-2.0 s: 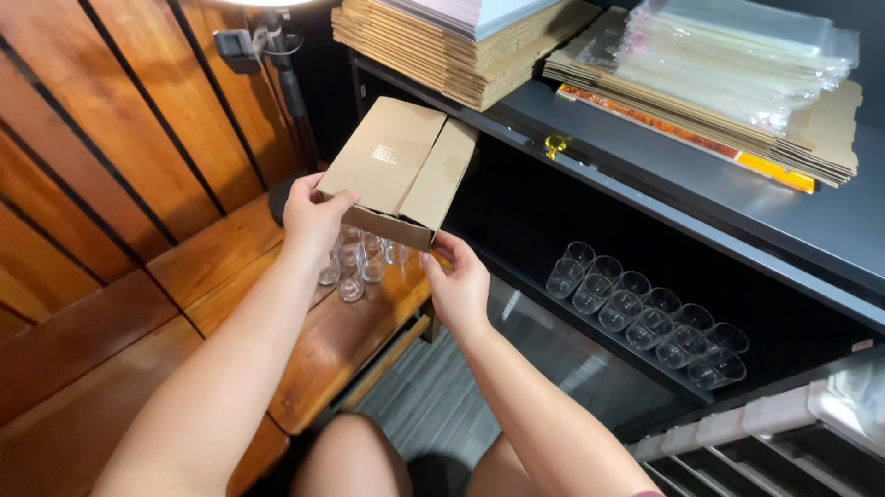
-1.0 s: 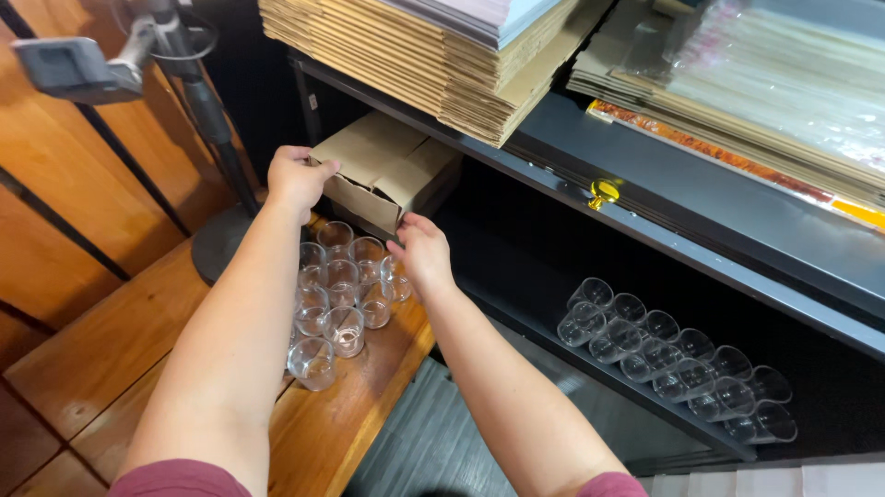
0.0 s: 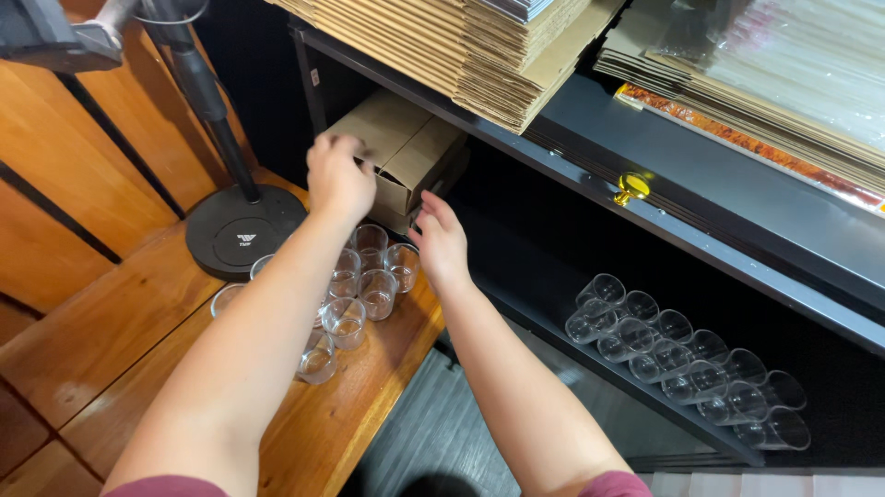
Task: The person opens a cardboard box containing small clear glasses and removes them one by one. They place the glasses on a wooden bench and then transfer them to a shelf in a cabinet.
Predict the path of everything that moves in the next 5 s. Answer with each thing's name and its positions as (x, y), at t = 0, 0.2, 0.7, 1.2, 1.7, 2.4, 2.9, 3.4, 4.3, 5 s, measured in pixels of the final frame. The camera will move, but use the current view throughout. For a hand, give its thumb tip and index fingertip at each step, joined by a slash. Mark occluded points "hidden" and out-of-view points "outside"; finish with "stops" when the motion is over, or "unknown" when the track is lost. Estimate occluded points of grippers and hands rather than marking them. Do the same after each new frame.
small clear glass: (315, 356) (315, 356) (315, 356) (315, 356) (313, 356) (354, 382) (571, 184) (631, 68) (612, 65) (619, 64)
left hand: (367, 165)/(355, 149) (364, 191)/(353, 171) (251, 380)/(238, 367) (299, 387)/(276, 370) (317, 390)/(286, 364) (370, 411)/(331, 386) (571, 241)/(531, 199) (624, 124)/(601, 83) (607, 123)/(584, 69) (559, 234)/(547, 178)
right hand: (421, 219)/(424, 195) (438, 251)/(434, 226) (401, 352)/(398, 337) (335, 397)/(340, 360) (319, 407)/(332, 356) (362, 416)/(378, 372) (566, 237)/(603, 189) (623, 105)/(656, 72) (602, 97)/(631, 55) (621, 139)/(666, 91)

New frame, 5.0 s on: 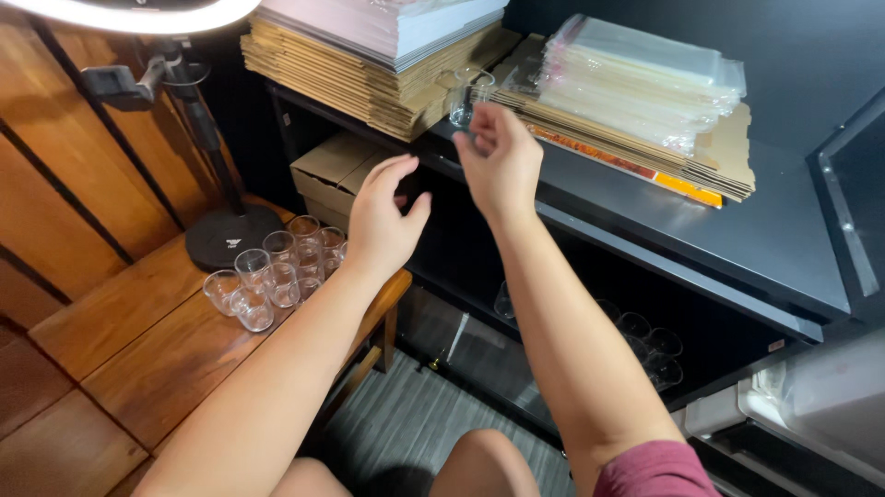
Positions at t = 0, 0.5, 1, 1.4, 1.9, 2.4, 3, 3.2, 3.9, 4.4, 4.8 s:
left hand: (425, 199)/(415, 165) (322, 363)/(325, 358) (293, 377)/(297, 368) (297, 380)/(300, 373) (301, 381)/(302, 372) (303, 382)/(304, 372) (442, 232)/(444, 227) (520, 180)/(504, 168) (583, 136)/(521, 128) stops
right hand: (457, 140)/(477, 111) (360, 372)/(355, 354) (297, 410)/(293, 373) (306, 409)/(299, 373) (301, 411)/(299, 376) (303, 411)/(298, 377) (487, 230)/(491, 212) (608, 193)/(636, 185) (657, 191)/(687, 198) stops

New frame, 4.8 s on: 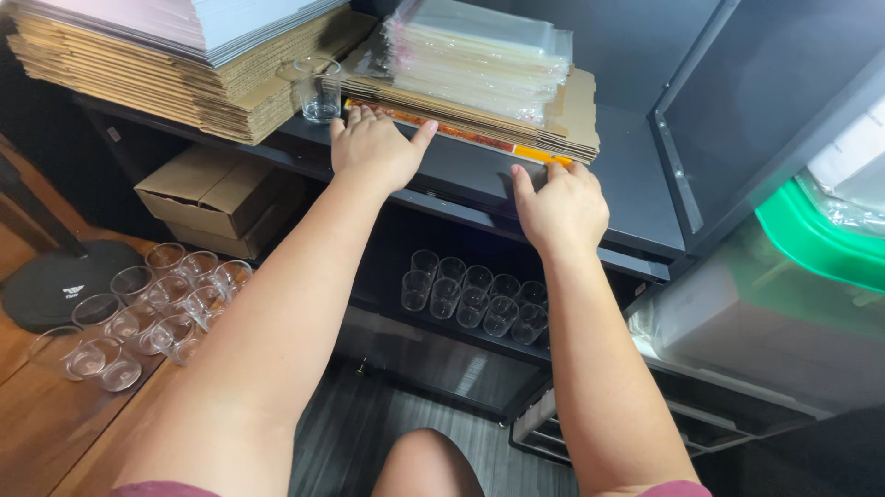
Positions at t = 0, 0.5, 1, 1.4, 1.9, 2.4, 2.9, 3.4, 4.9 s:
small clear glass: (177, 338) (177, 338) (177, 338) (177, 338) (173, 346) (173, 354) (181, 365) (206, 328) (379, 99)
left hand: (434, 118)/(381, 117) (304, 301)/(284, 270) (129, 426)/(114, 419) (165, 402)/(153, 396) (182, 377)/(154, 357) (186, 382)/(156, 358) (196, 382)/(159, 367) (229, 350)/(185, 332) (373, 122)/(364, 104)
right hand: (516, 168)/(549, 170) (503, 177)/(520, 166) (259, 319)/(256, 314) (211, 380)/(214, 355) (195, 383)/(211, 335) (190, 386)/(203, 341) (194, 387)/(206, 351) (231, 353)/(238, 320) (379, 127)/(396, 106)

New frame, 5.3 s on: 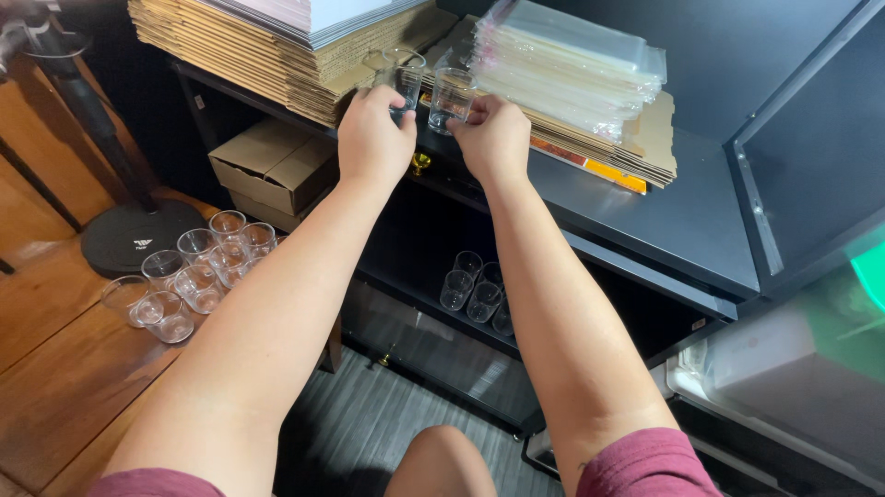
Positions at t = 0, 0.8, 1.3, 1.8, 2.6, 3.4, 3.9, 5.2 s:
small clear glass: (166, 318) (166, 318) (166, 318) (166, 318) (173, 324) (175, 344) (176, 343) (363, 239)
left hand: (410, 113)/(405, 106) (365, 237)/(355, 219) (218, 377)/(213, 368) (161, 354)/(140, 343) (176, 360)/(149, 334) (186, 372)/(147, 341) (184, 370)/(144, 343) (369, 271)/(331, 239)
right hand: (448, 122)/(471, 106) (436, 157)/(437, 145) (270, 362)/(272, 354) (211, 381)/(206, 365) (185, 372)/(192, 325) (180, 373)/(193, 333) (174, 373)/(192, 335) (356, 278)/(382, 235)

